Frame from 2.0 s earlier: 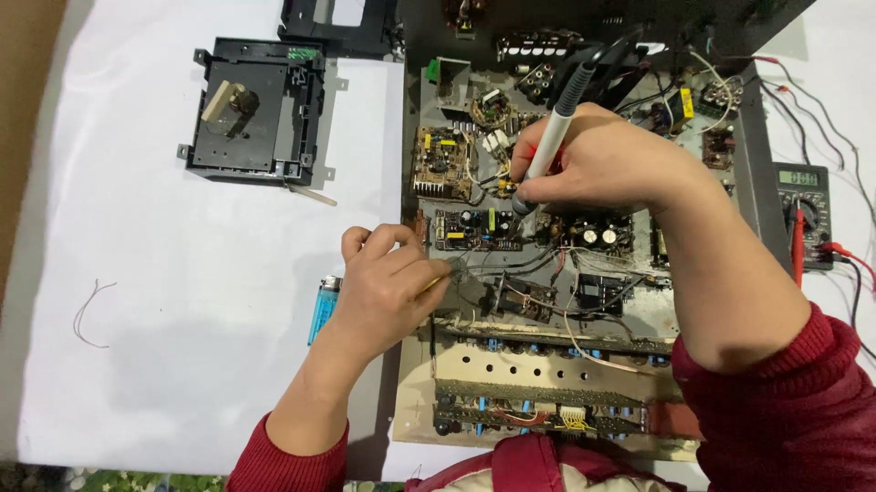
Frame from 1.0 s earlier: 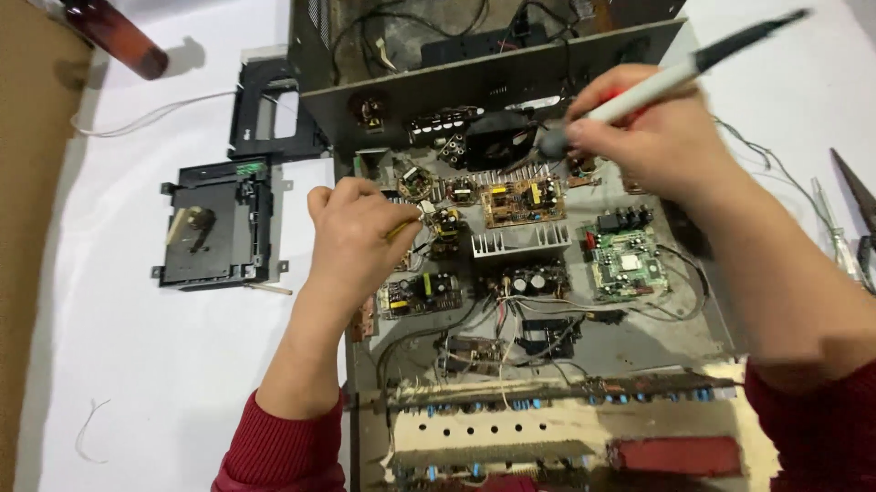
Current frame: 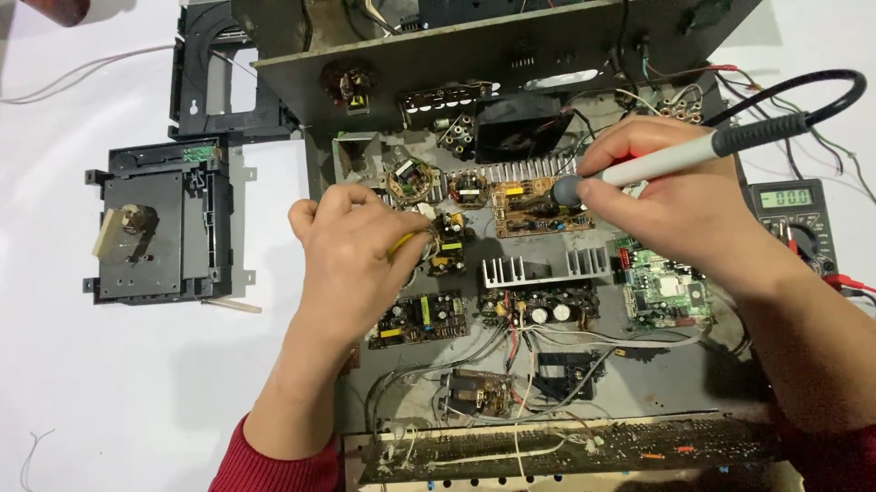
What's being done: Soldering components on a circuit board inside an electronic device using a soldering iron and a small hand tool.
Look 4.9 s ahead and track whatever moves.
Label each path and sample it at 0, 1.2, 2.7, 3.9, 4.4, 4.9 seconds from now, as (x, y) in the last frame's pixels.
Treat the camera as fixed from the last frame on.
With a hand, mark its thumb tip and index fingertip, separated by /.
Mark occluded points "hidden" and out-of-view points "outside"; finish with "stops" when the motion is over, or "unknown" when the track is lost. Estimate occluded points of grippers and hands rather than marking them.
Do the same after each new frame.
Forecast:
white and gray soldering iron: (643, 167) (642, 169) (638, 175) (636, 156) (619, 154) (664, 105)
yellow spool of solder wire: (401, 242) hidden hidden hidden hidden (281, 197)
left hand: (425, 226)/(425, 228) (473, 226)/(467, 237) (473, 228)/(468, 244) (453, 196)/(457, 218) (446, 205)/(447, 210) (293, 168)/(285, 176)
right hand: (582, 183)/(582, 182) (592, 180)/(596, 184) (594, 186)/(596, 195) (581, 164)/(589, 171) (576, 166)/(575, 162) (558, 111)/(574, 66)

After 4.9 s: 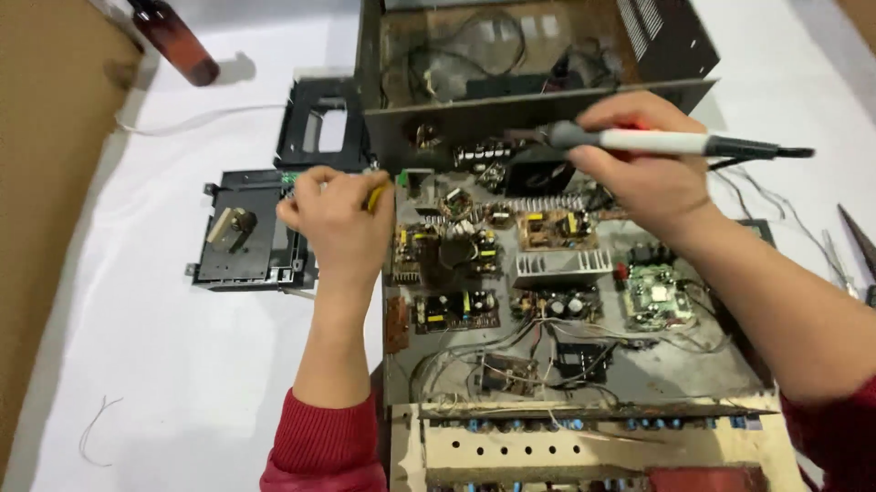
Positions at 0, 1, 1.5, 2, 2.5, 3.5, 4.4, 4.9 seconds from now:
white and gray soldering iron: (639, 141) (523, 157) (524, 155) (520, 155) (518, 157) (517, 158) (554, 170) (663, 138)
yellow spool of solder wire: (374, 198) (384, 198) (393, 200) (394, 200) (393, 201) (386, 200) (353, 217) (252, 391)
left hand: (384, 180)/(380, 183) (381, 179)/(388, 184) (390, 176)/(396, 190) (390, 177)/(397, 191) (390, 178)/(398, 187) (390, 183)/(395, 185) (363, 202)/(364, 199) (247, 378)/(254, 367)
right hand: (573, 144)/(583, 117) (484, 145)/(484, 150) (483, 141)/(488, 145) (480, 144)/(487, 147) (479, 143)/(484, 146) (475, 144)/(481, 148) (505, 162)/(513, 160) (635, 161)/(637, 166)

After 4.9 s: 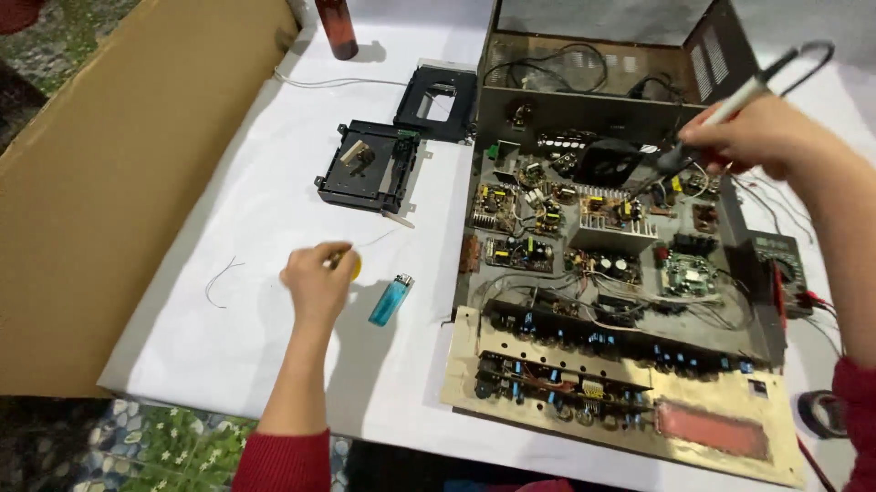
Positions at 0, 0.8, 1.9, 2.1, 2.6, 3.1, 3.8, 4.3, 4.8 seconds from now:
white and gray soldering iron: (712, 123) hidden outside (371, 59) (424, 106) (431, 147) (420, 175) (416, 176) (413, 177)
yellow spool of solder wire: (349, 267) (327, 288) (333, 285) (334, 285) (331, 279) (336, 282) stops
left hand: (350, 254)/(354, 250) (335, 276)/(339, 272) (341, 277)/(346, 273) (339, 278)/(345, 274) stops

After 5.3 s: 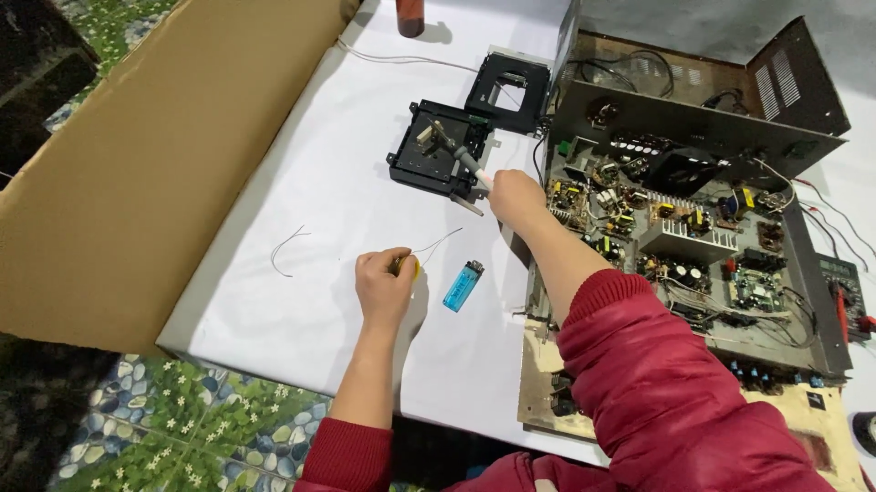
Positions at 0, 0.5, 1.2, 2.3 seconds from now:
yellow spool of solder wire: (409, 267) (408, 267) (416, 230) (520, 354)
left hand: (410, 260)/(409, 255) (410, 259)/(407, 255) (409, 225)/(407, 214) (510, 342)/(515, 330)
right hand: (494, 197)/(501, 192) (496, 191)/(501, 168) (781, 335)/(753, 274) (597, 298)/(602, 302)

